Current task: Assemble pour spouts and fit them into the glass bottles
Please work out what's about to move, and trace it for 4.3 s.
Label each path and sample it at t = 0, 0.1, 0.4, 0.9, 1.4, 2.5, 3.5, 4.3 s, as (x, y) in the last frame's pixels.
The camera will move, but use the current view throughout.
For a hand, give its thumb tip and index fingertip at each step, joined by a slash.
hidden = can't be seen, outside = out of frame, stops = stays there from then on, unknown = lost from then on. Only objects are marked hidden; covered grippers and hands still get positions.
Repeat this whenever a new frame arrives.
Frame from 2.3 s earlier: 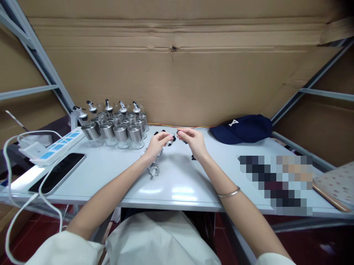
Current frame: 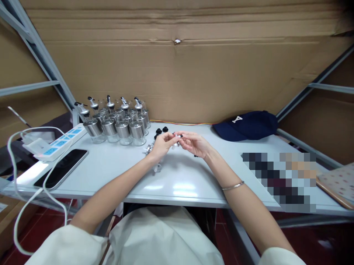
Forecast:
silver pour spout body: (178, 141) (178, 141) (177, 141) (179, 138) (178, 136) (183, 130) (182, 130) (177, 134)
left hand: (182, 136)/(176, 141) (182, 137)/(175, 141) (182, 136)/(176, 141) (183, 137)/(176, 139) (185, 141)/(175, 137) (169, 139)/(176, 138) (174, 136)/(172, 131) (174, 137)/(172, 132)
right hand: (181, 137)/(176, 134) (182, 137)/(176, 134) (182, 137)/(176, 135) (182, 135)/(177, 133) (177, 136)/(178, 133) (184, 126)/(188, 125) (185, 126)/(184, 127) (177, 134)/(180, 134)

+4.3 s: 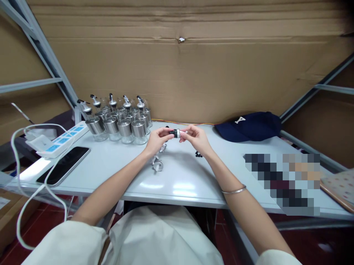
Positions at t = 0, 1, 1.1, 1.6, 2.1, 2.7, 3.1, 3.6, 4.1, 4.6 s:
left hand: (176, 136)/(174, 131) (174, 138)/(172, 136) (174, 139)/(171, 136) (174, 135)/(173, 131) (176, 136)/(175, 132) (175, 138)/(173, 134) (173, 142)/(172, 135) (175, 143)/(173, 136) (176, 144)/(171, 137) (174, 133)/(175, 131)
right hand: (179, 133)/(181, 133) (176, 134)/(177, 135) (175, 134)/(174, 135) (175, 135)/(174, 134) (177, 137)/(176, 133) (174, 139)/(172, 137) (174, 142)/(172, 138) (174, 143)/(174, 139) (174, 143)/(175, 140) (176, 135)/(174, 133)

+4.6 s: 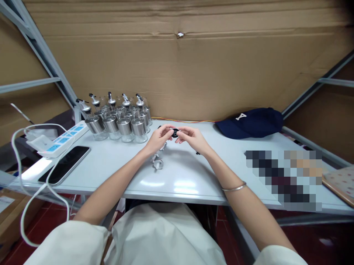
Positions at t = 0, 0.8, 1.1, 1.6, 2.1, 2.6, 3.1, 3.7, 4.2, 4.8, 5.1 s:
silver pour spout body: hidden hidden hidden (177, 129) (177, 129) (176, 129) (179, 133) (180, 135) stops
black round stopper: (175, 133) (175, 135) (176, 134) (176, 133) (177, 133) (176, 136) (178, 140) stops
left hand: (174, 131)/(175, 129) (176, 135)/(175, 133) (176, 138)/(175, 132) (175, 139)/(174, 134) (175, 138)/(177, 131) (178, 140)/(179, 131) (180, 143)/(183, 137) (181, 144)/(184, 138) stops
right hand: (176, 133)/(174, 131) (174, 135)/(174, 134) (176, 136)/(175, 132) (176, 141)/(177, 131) (176, 139)/(181, 131) (176, 140)/(180, 133) (179, 129)/(180, 134) (182, 128)/(182, 134) (192, 137)/(188, 138) (196, 140)/(191, 139) (198, 140)/(193, 139)

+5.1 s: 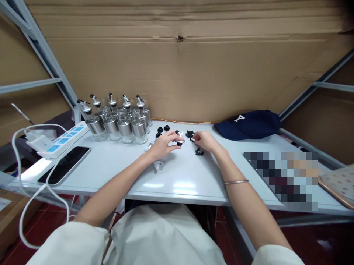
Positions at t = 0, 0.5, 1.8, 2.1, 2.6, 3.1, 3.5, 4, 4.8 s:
black spout flip cap: (193, 139) (189, 132) (181, 129) (180, 129) (179, 128) stops
left hand: (180, 147)/(183, 141) (180, 147)/(185, 141) (180, 145)/(181, 139) (180, 145)/(180, 136) (178, 144)/(179, 125) stops
right hand: (198, 142)/(192, 140) (192, 133)/(191, 134) (183, 130)/(186, 129) (183, 130)/(185, 131) (182, 131)/(182, 132) (174, 140)/(175, 124) (175, 139)/(175, 127) (175, 139)/(175, 131) (175, 138)/(174, 132)

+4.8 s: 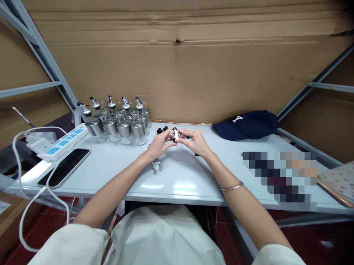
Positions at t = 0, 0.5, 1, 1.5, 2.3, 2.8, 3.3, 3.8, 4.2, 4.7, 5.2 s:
silver pour spout body: (176, 135) (174, 132) (174, 130) (175, 131) (175, 133) (181, 128) (189, 122) (206, 116) (191, 124) (188, 128) (188, 130)
black round stopper: (175, 141) (174, 137) (174, 134) (175, 133) (175, 137) (181, 132) (188, 126) (204, 120) (189, 131) (187, 133) (186, 136)
black spout flip cap: (175, 129) (173, 126) (173, 125) (173, 125) (173, 125) (183, 120) (193, 115) (216, 108) (195, 115) (193, 117) (192, 120)
glass bottle with steel sleeve: (138, 132) (138, 132) (138, 132) (138, 132) (138, 132) (138, 132) (140, 130) (187, 153) (181, 153) (181, 156) (181, 157)
left hand: (176, 145)/(176, 127) (175, 141)/(173, 124) (176, 139)/(174, 124) (171, 134)/(173, 130) (172, 135)/(174, 134) (144, 117)/(137, 109) (142, 115)/(137, 110) (193, 137)/(191, 130) (190, 141)/(188, 122) (189, 143)/(188, 127) (189, 143)/(187, 132)
right hand: (174, 139)/(173, 133) (175, 137)/(175, 129) (177, 133)/(176, 130) (177, 133)/(174, 131) (174, 139)/(176, 135) (179, 133)/(184, 127) (186, 126)/(187, 121) (198, 128)/(208, 112) (185, 138)/(186, 126) (183, 138)/(185, 128) (186, 140)/(185, 131)

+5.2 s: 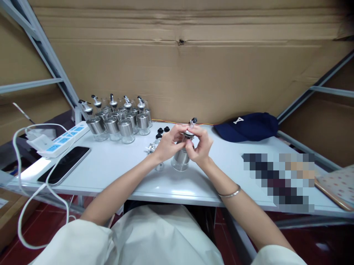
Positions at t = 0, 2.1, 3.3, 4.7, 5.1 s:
silver pour spout body: (190, 130) (191, 134) (195, 140) (97, 108) (100, 117)
black spout flip cap: (194, 121) (191, 124) (196, 130) (93, 97) (96, 109)
glass bottle with steel sleeve: (182, 157) (184, 157) (188, 163) (105, 132) (108, 136)
left hand: (191, 143)/(189, 132) (191, 141)/(194, 129) (195, 152)/(198, 125) (105, 116)/(92, 99) (106, 124)/(92, 108)
right hand: (188, 140)/(187, 131) (198, 128)/(195, 143) (201, 129)/(188, 146) (203, 122)/(186, 124) (200, 126)/(184, 125)

